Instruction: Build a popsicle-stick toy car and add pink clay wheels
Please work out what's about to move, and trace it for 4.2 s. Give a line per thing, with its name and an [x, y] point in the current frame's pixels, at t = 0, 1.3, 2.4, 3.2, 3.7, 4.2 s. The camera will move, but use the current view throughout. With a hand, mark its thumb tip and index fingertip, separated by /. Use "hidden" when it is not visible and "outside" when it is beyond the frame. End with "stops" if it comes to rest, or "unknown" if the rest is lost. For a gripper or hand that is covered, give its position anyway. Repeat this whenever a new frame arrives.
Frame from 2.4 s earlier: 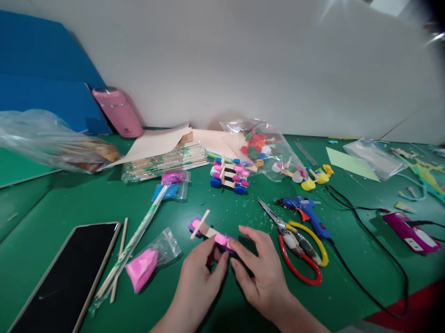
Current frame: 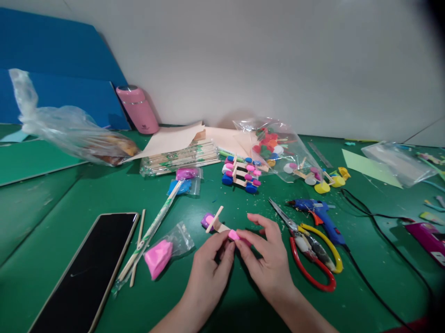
left hand: [233, 245]/[239, 241] [232, 245]/[237, 236] [228, 250]/[240, 235] [228, 253]/[236, 232] [229, 251]/[233, 232] [224, 250]/[226, 236]
right hand: [243, 241]/[236, 234] [241, 244]/[233, 233] [243, 240]/[237, 234] [243, 242]/[238, 232] [246, 245]/[236, 238] [263, 246]/[257, 234]

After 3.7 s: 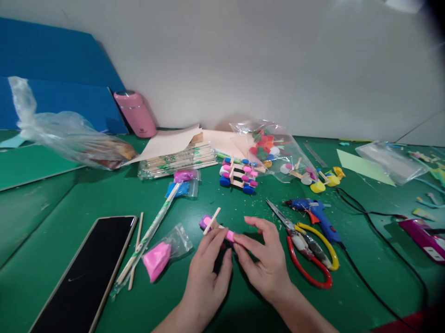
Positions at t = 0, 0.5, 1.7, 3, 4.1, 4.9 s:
left hand: [227, 251]/[231, 232] [222, 250]/[223, 237] [235, 271]/[240, 248] [235, 269]/[240, 248] [235, 268]/[240, 247] [234, 270]/[240, 251]
right hand: [243, 245]/[233, 237] [260, 245]/[254, 233] [247, 248]/[245, 233] [248, 244]/[242, 237] [253, 260]/[242, 241] [262, 250]/[260, 226]

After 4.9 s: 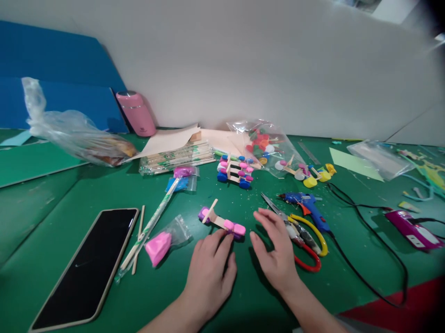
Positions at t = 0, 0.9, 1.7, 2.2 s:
left hand: [230, 255]/[235, 238] [228, 257]/[231, 240] [234, 265]/[233, 236] [232, 265]/[232, 237]
right hand: [255, 236]/[253, 215] [236, 238]/[237, 227] [240, 245]/[236, 228] [237, 242]/[236, 224]

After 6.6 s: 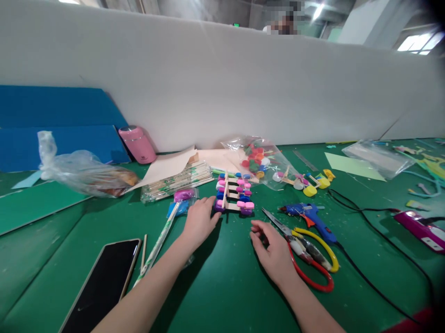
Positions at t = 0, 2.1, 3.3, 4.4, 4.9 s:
left hand: [218, 212]/[218, 199] [218, 211]/[217, 197] [194, 273]/[198, 260] [195, 271]/[198, 263] [197, 275]/[202, 256]
right hand: [254, 235]/[250, 224] [260, 229]/[260, 215] [259, 236]/[250, 228] [233, 217]/[223, 206] [229, 244]/[220, 231]

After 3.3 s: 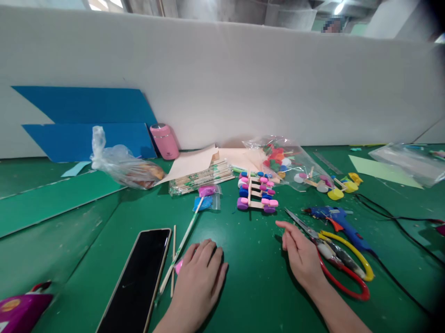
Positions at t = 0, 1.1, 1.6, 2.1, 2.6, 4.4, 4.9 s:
left hand: [224, 262]/[226, 251] [225, 260]/[226, 254] [227, 264]/[231, 248] [200, 280]/[201, 257] [202, 255]/[212, 242] unknown
right hand: [287, 234]/[277, 225] [258, 213]/[247, 202] [259, 238]/[249, 225] [252, 257]/[241, 245] [250, 251]/[241, 240] unknown

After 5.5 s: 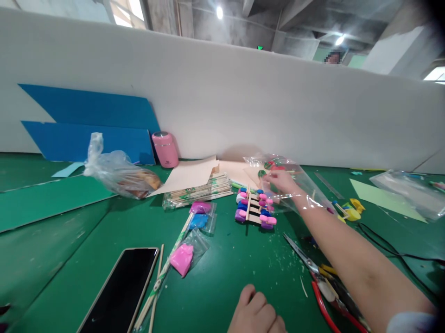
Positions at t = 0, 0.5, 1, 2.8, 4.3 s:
red plastic discs: [286, 192] [301, 228] [263, 303] [261, 284] [260, 284]
left hand: [285, 314]/[276, 329] [263, 304]/[264, 276] [254, 314]/[263, 266] [258, 295]/[262, 278] [256, 294]/[262, 278]
right hand: [268, 173]/[268, 171] [298, 219]/[294, 227] [257, 313]/[248, 305] unknown

